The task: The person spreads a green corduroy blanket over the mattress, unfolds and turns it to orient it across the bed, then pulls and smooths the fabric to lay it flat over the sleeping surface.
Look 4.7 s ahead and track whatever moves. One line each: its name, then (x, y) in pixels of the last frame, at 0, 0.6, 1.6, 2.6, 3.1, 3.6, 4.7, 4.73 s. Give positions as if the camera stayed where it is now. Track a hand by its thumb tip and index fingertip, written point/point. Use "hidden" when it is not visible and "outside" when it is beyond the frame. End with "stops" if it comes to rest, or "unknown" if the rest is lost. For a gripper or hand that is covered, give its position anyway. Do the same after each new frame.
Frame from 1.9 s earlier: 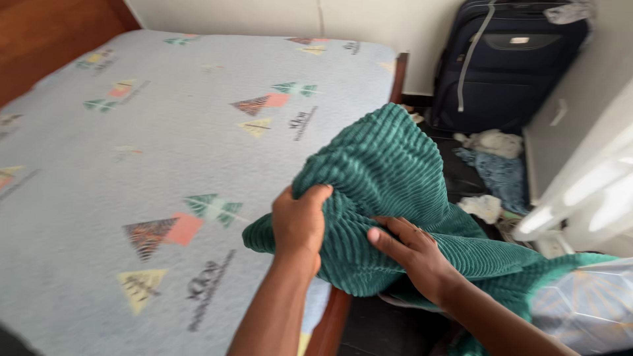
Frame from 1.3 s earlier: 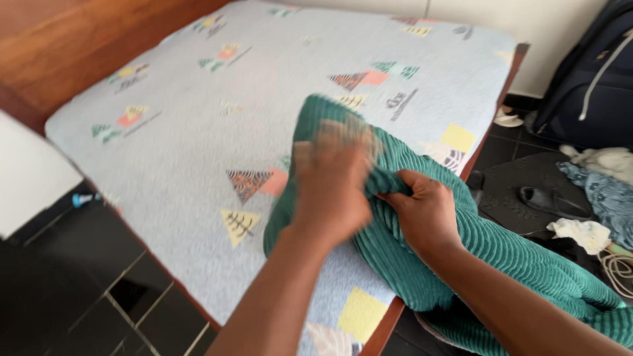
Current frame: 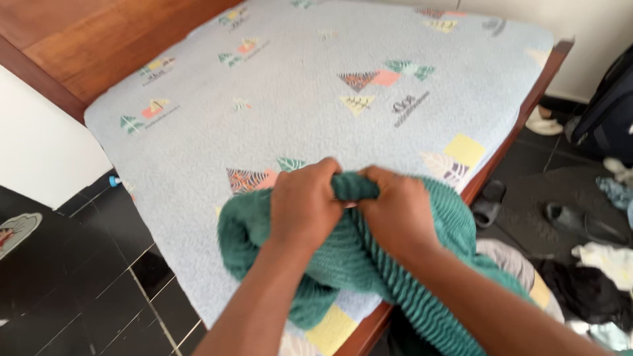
green corduroy blanket: (356, 247) (341, 232) (343, 208) (294, 250) (242, 243) (179, 194) (230, 227) (230, 229)
left hand: (348, 198)/(338, 183) (305, 181)/(271, 131) (305, 200)/(287, 130) (242, 197)/(265, 192) (175, 153)/(197, 139) (129, 103)/(148, 100) (213, 291)/(239, 269) (214, 293)/(241, 269)
right hand: (358, 199)/(358, 183) (400, 202)/(390, 177) (344, 185)/(352, 180) (294, 325)/(371, 273) (270, 260)/(285, 252) (195, 188)/(202, 164) (190, 308)/(239, 273) (192, 311)/(241, 275)

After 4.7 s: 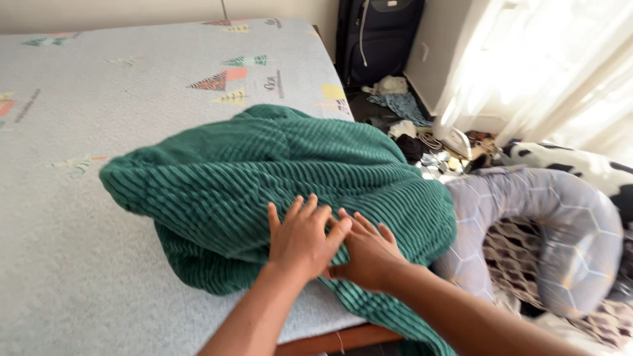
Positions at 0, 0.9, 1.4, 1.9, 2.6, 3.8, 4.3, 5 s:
green corduroy blanket: (295, 191) (299, 195) (291, 188) (292, 195) (316, 180) (301, 176) (255, 175) (299, 188)
left hand: (345, 223)/(326, 214) (348, 256)/(348, 204) (363, 249)/(367, 178) (352, 213)/(352, 163) (333, 181)/(331, 168) (290, 132)/(287, 130) (189, 115)/(177, 109) (223, 145)/(217, 126)
right hand: (325, 278)/(329, 219) (346, 264)/(358, 212) (359, 251)/(378, 201) (350, 223)/(361, 180) (356, 201)/(369, 162) (348, 162)/(351, 160) (263, 141)/(266, 134) (318, 191)/(347, 160)

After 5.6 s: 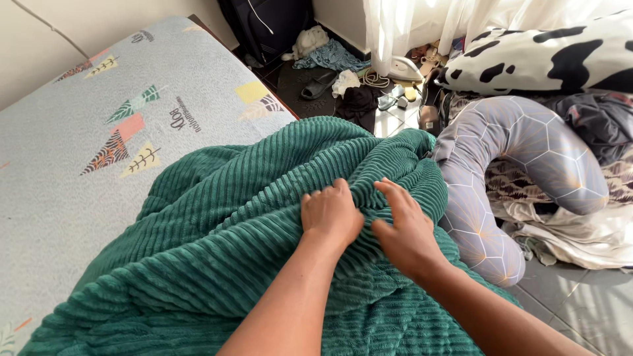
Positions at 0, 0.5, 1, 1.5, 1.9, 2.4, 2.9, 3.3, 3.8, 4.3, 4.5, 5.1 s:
green corduroy blanket: (287, 242) (255, 248) (267, 245) (252, 253) (254, 249) (290, 228) (271, 241) (243, 258) (186, 292) (166, 316) (203, 285) (256, 248)
left hand: (362, 213)/(341, 188) (363, 224)/(367, 229) (364, 182)/(351, 182) (318, 232)/(326, 219) (317, 244)/(318, 213) (317, 197)/(297, 176) (285, 234)/(277, 220) (193, 274)/(196, 254) (50, 355)/(66, 333) outside outside (258, 265)/(211, 203)
right hand: (374, 225)/(381, 182) (367, 201)/(369, 193) (332, 230)/(324, 208) (362, 186)/(361, 203) (355, 205)/(354, 196) (291, 264)/(281, 258) (306, 199)/(384, 183) (218, 237)/(301, 191) (76, 307)/(159, 218) outside/(86, 276) outside/(112, 298) (299, 266)/(306, 214)

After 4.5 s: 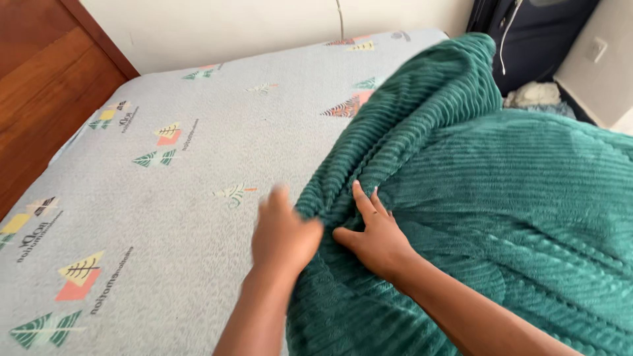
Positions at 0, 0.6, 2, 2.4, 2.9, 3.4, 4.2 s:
green corduroy blanket: (460, 208) (491, 210) (465, 213) (434, 210) (422, 221) (425, 207) (444, 210)
left hand: (317, 220)/(288, 192) (490, 224)/(470, 152) (476, 172)/(470, 168) (346, 150)/(341, 144) (406, 225)/(394, 179) (409, 226)/(395, 192) (424, 226)/(401, 189)
right hand: (335, 238)/(354, 187) (526, 248)/(564, 203) (492, 183)/(498, 164) (360, 171)/(379, 146) (406, 234)/(421, 189) (405, 240)/(415, 196) (413, 240)/(418, 195)

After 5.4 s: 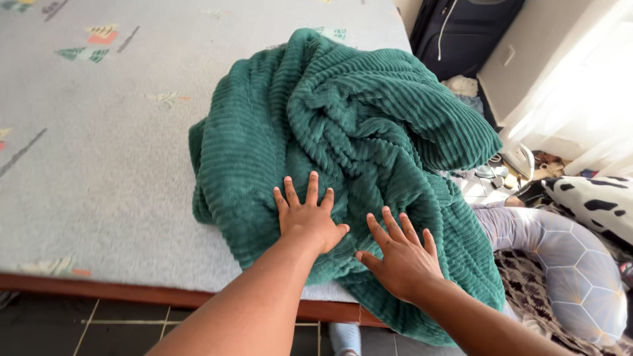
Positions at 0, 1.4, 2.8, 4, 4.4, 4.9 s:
green corduroy blanket: (346, 163) (348, 174) (363, 169) (335, 156) (299, 155) (273, 164)
left hand: (345, 229)/(329, 191) (424, 294)/(421, 229) (335, 220)/(341, 179) (304, 201)/(264, 173) (311, 260)/(247, 183) (283, 213)/(277, 196)
right hand: (359, 256)/(372, 218) (432, 311)/(421, 241) (383, 233)/(366, 173) (326, 191)/(311, 164) (289, 170)/(293, 144) (288, 208)/(335, 153)

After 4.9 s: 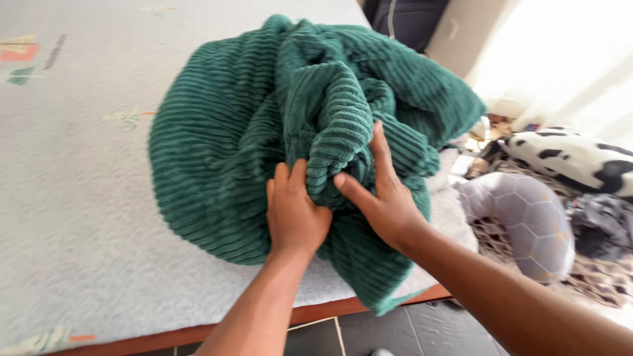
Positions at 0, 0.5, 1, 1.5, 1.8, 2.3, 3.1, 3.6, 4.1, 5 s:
green corduroy blanket: (307, 143) (314, 142) (320, 138) (303, 134) (311, 131) (315, 142) (339, 137) (355, 145) (360, 141) (358, 158)
left hand: (322, 192)/(312, 177) (318, 196)/(326, 168) (311, 179)/(319, 144) (317, 161)/(304, 80) (305, 162)/(292, 107) (321, 175)/(313, 134) (442, 220)/(415, 144) (391, 176)/(377, 165) (422, 195)/(406, 162) (417, 227)/(432, 197)
right hand: (339, 182)/(372, 120) (326, 231)/(349, 174) (322, 219)/(342, 191) (335, 183)/(350, 168) (319, 194)/(349, 171) (318, 218)/(310, 124) (434, 161)/(406, 122) (435, 187)/(422, 135) (458, 238)/(425, 187) (454, 222)/(432, 182)

